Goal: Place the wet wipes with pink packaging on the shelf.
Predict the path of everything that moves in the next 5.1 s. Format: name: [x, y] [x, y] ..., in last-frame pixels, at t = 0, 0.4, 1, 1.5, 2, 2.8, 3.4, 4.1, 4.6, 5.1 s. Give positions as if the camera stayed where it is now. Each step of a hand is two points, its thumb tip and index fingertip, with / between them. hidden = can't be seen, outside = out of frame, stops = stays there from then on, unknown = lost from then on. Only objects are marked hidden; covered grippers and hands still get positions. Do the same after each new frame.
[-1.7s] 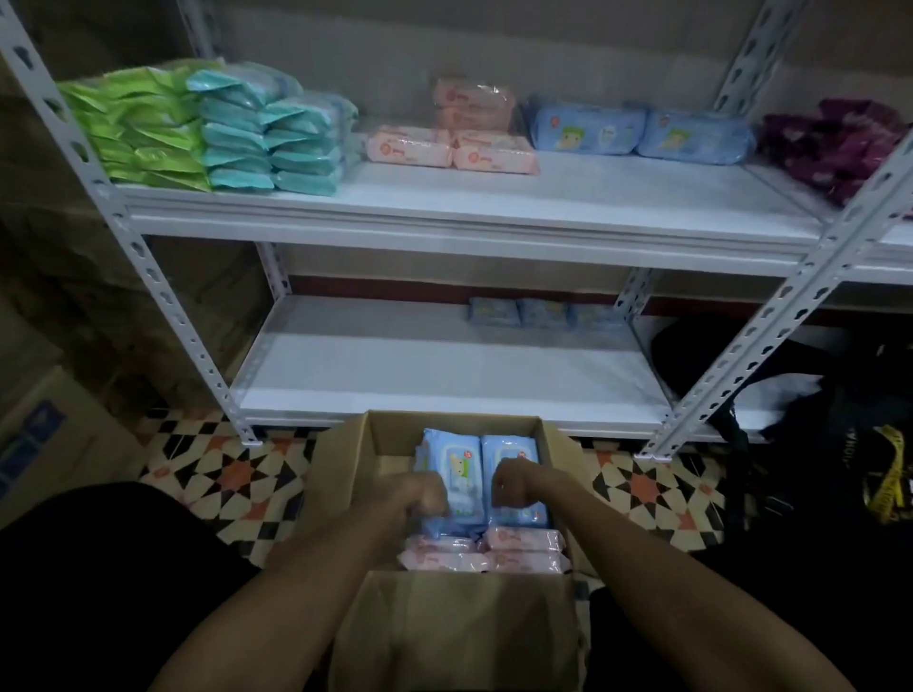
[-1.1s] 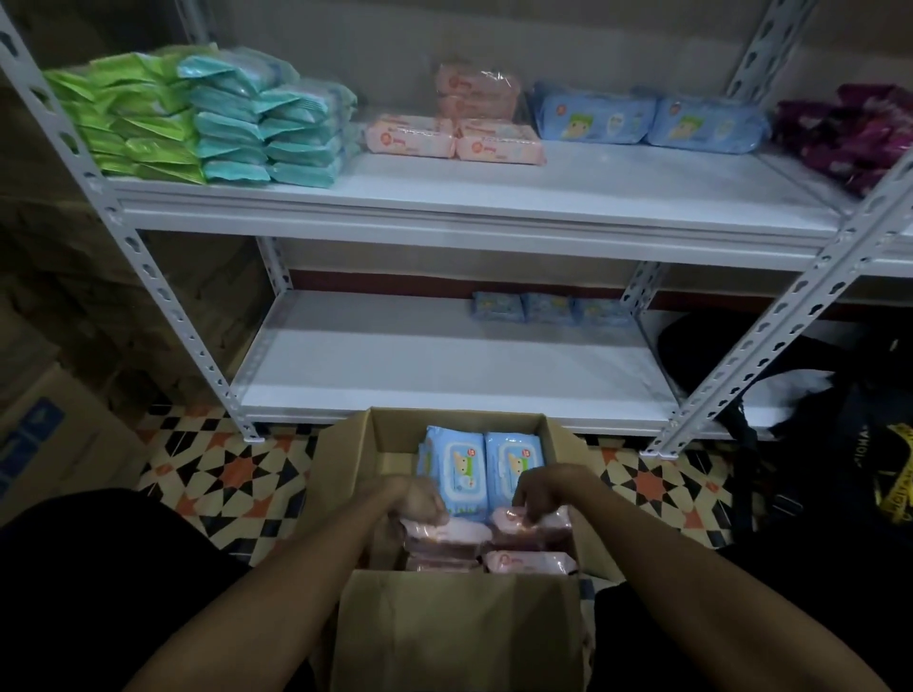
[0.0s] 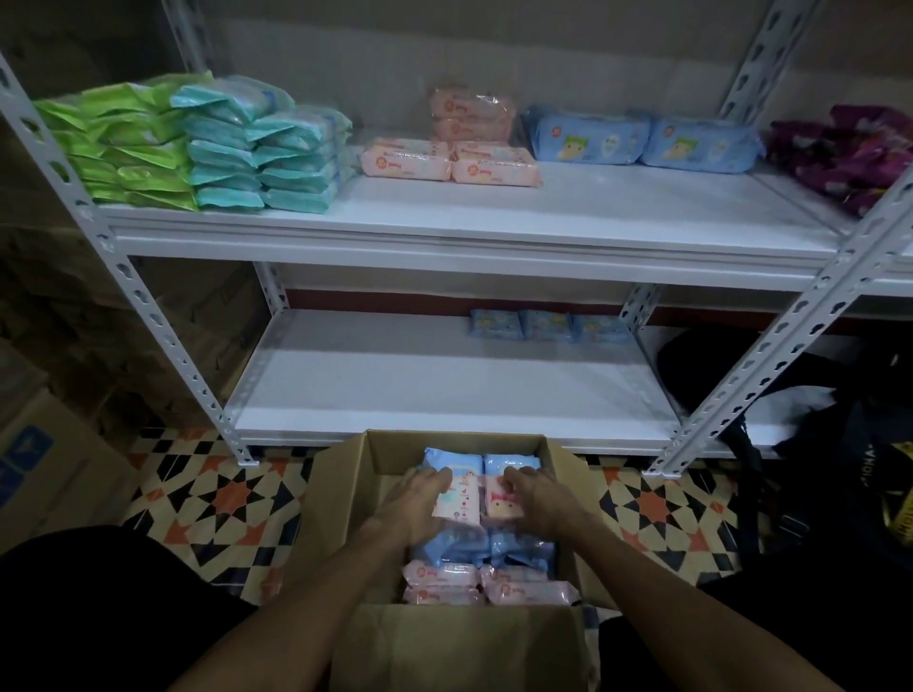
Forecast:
pink wet wipes pack: [454, 499] [440, 408] [424, 232] [438, 90] [422, 139] [402, 127] stops
pink wet wipes pack: [504, 498] [507, 404] [510, 233] [502, 89] [480, 133] [495, 138] stops
left hand: [451, 522]/[448, 488] [431, 430]/[438, 382] [410, 249]/[424, 188] [424, 110]/[429, 80] [400, 139]/[420, 107] [435, 170]/[434, 116] [444, 204]/[441, 182] [438, 502]/[437, 512] [439, 571]/[426, 563] [424, 566]/[411, 557]
right hand: [500, 521]/[504, 483] [511, 434]/[516, 395] [516, 273]/[514, 220] [515, 121]/[509, 75] [493, 151]/[481, 123] [512, 142]/[526, 122] [528, 187]/[562, 136] [499, 516]/[495, 523] [511, 599]/[509, 575] [517, 565]/[525, 569]

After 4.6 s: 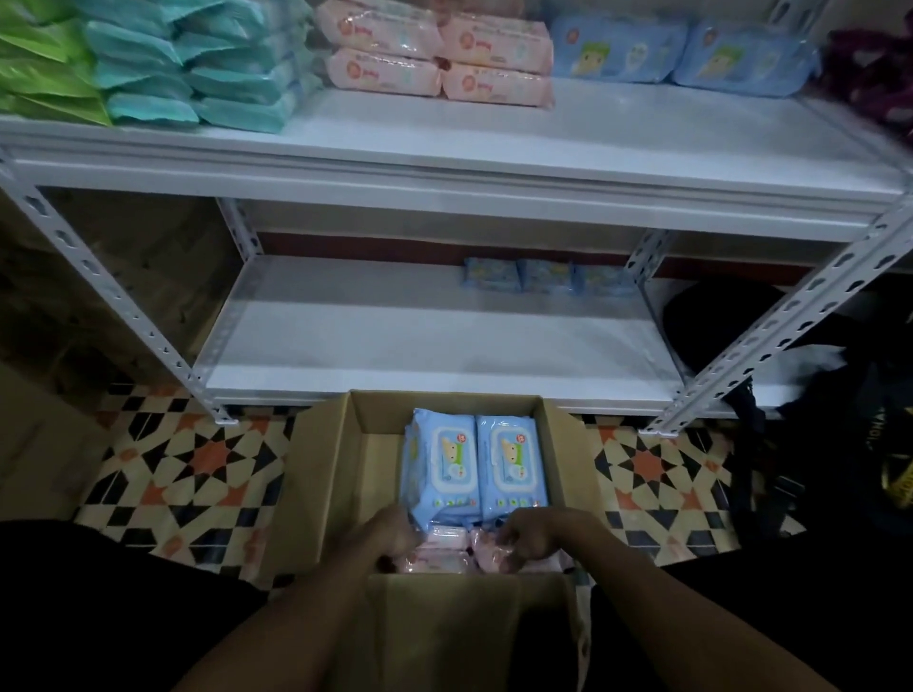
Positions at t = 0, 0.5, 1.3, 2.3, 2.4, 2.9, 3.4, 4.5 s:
pink wet wipes pack: [437, 538] [423, 534] [448, 461] [446, 365] [445, 350] [431, 226] outside outside
pink wet wipes pack: [499, 548] [518, 538] [501, 462] [504, 374] [507, 360] [524, 242] outside outside
left hand: [428, 536]/[415, 526] [412, 531]/[399, 522] [435, 478]/[442, 457] [457, 392]/[448, 341] [452, 378]/[447, 323] [442, 278]/[436, 201] outside outside
right hand: [502, 566]/[500, 539] [509, 532]/[517, 535] [512, 502]/[501, 442] [502, 404]/[507, 357] [508, 391]/[507, 341] [539, 284]/[531, 227] [550, 18]/outside outside

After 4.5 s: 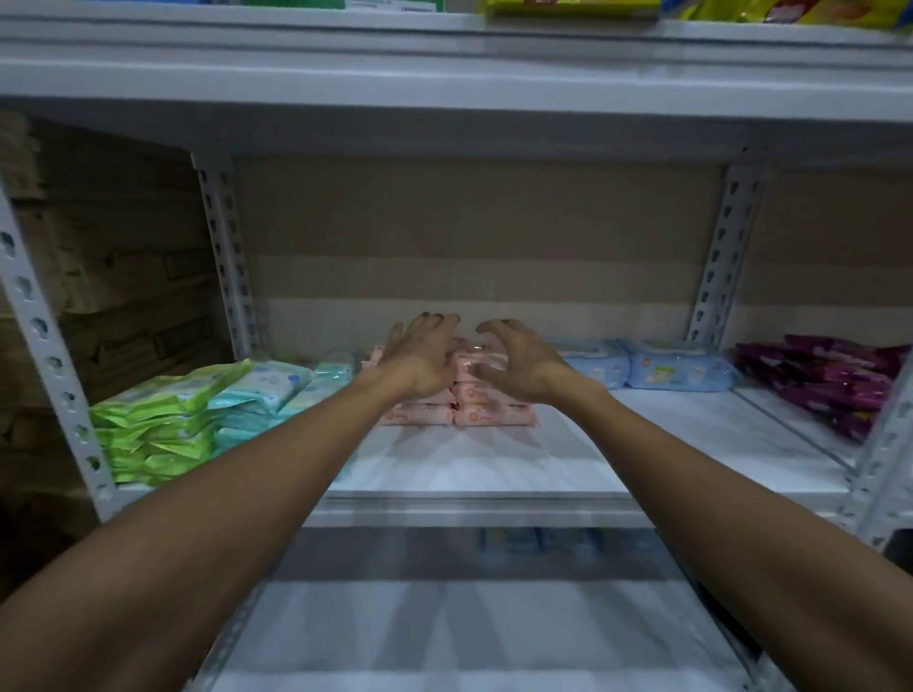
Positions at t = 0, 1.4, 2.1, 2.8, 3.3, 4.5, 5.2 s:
pink wet wipes pack: hidden outside outside outside outside outside [448, 518]
pink wet wipes pack: hidden outside outside outside outside outside [538, 539]
left hand: [454, 360]/[454, 312] outside outside outside outside outside/[455, 691] [441, 569]/[439, 465]
right hand: [472, 367]/[480, 328] outside outside outside outside outside [563, 577]/[556, 527]

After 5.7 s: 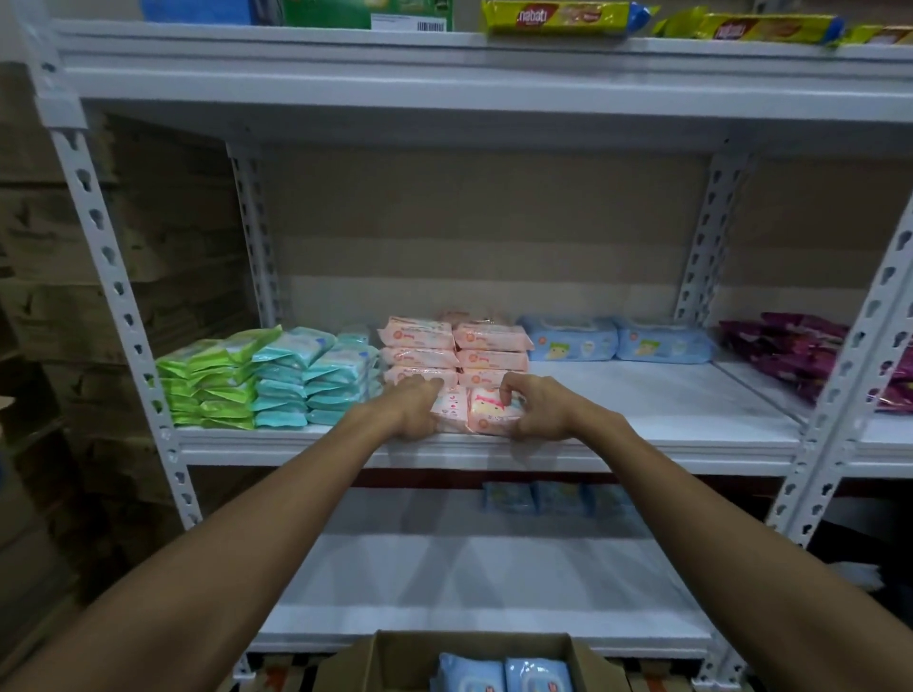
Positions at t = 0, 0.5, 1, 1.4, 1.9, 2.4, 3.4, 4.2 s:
pink wet wipes pack: [445, 405] [428, 394] [424, 398] [416, 404] stops
pink wet wipes pack: [496, 408] [489, 394] [491, 395] [495, 390] [410, 383] stops
left hand: [443, 421]/[440, 376] [421, 411]/[439, 369] [399, 417]/[406, 394] [393, 419]/[399, 391] [402, 421]/[397, 384] [398, 425]/[402, 379] [421, 479]/[408, 432] outside
right hand: [506, 432]/[507, 407] [499, 415]/[495, 393] [490, 413]/[494, 380] [489, 401]/[500, 376] [401, 392]/[411, 366] [428, 388]/[443, 359] [464, 478]/[478, 431] outside

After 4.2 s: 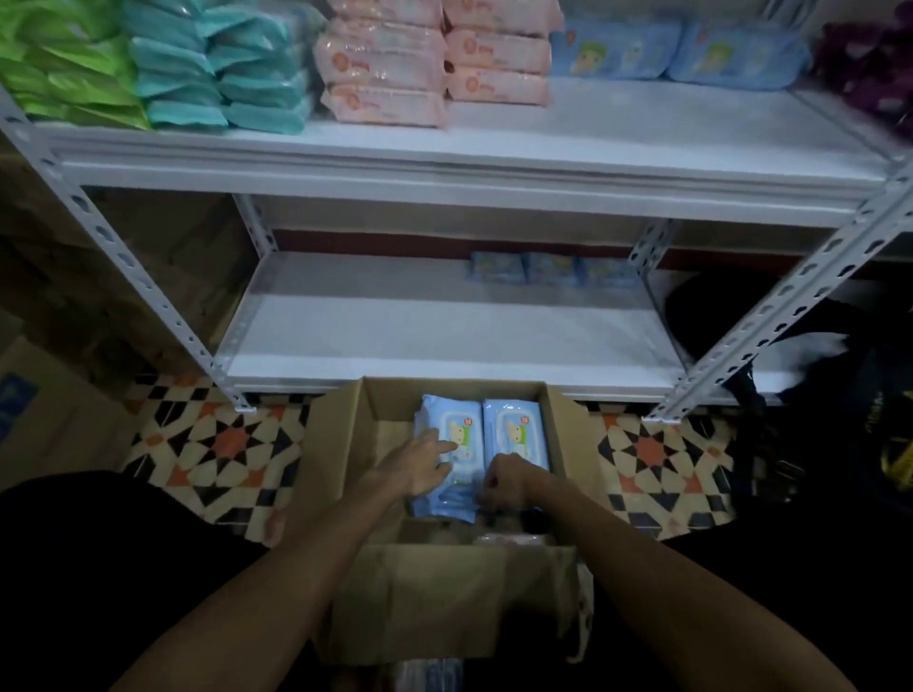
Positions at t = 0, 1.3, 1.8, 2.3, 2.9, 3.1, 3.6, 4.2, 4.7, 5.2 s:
pink wet wipes pack: [512, 539] [479, 461] [483, 447] [469, 302] [436, 99] [418, 45] [370, 24] [378, 15] [374, 5] [375, 14]
left hand: [449, 460]/[454, 441] [426, 483]/[436, 446] [427, 461]/[438, 424] [412, 294]/[422, 264] [360, 138]/[354, 76] [353, 110]/[317, 22] [336, 84]/[305, 15] [345, 71]/outside [350, 73]/outside [352, 81]/outside
right hand: [480, 495]/[497, 500] [488, 495]/[481, 442] [494, 471]/[488, 440] [486, 339]/[476, 294] [449, 145]/[440, 84] [425, 89]/[418, 32] [375, 39]/outside [383, 5]/outside [397, 60]/outside [400, 63]/outside

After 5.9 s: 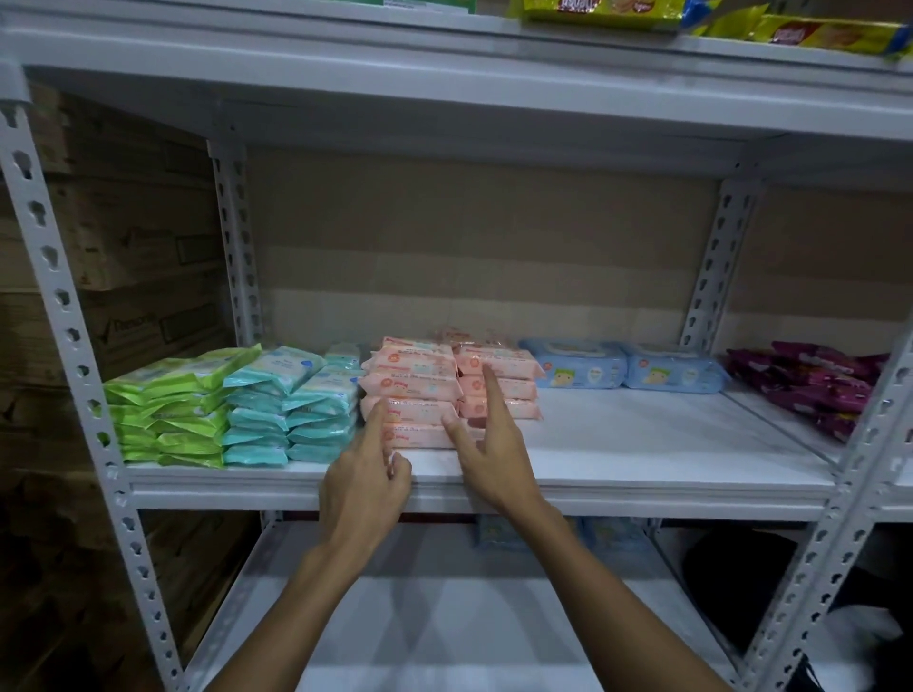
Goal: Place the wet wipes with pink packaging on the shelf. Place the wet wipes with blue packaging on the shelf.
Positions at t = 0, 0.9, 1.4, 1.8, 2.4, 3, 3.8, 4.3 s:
blue wet wipes pack: outside outside outside outside outside outside outside [465, 649]
blue wet wipes pack: outside outside outside outside outside outside outside [654, 619]
left hand: [394, 450]/[380, 396] outside/[456, 648] outside outside outside outside outside/[421, 639] [457, 646]/[446, 551]
right hand: [444, 411]/[487, 361] outside/[512, 668] outside outside outside outside outside/[559, 624] [652, 658]/[602, 530]

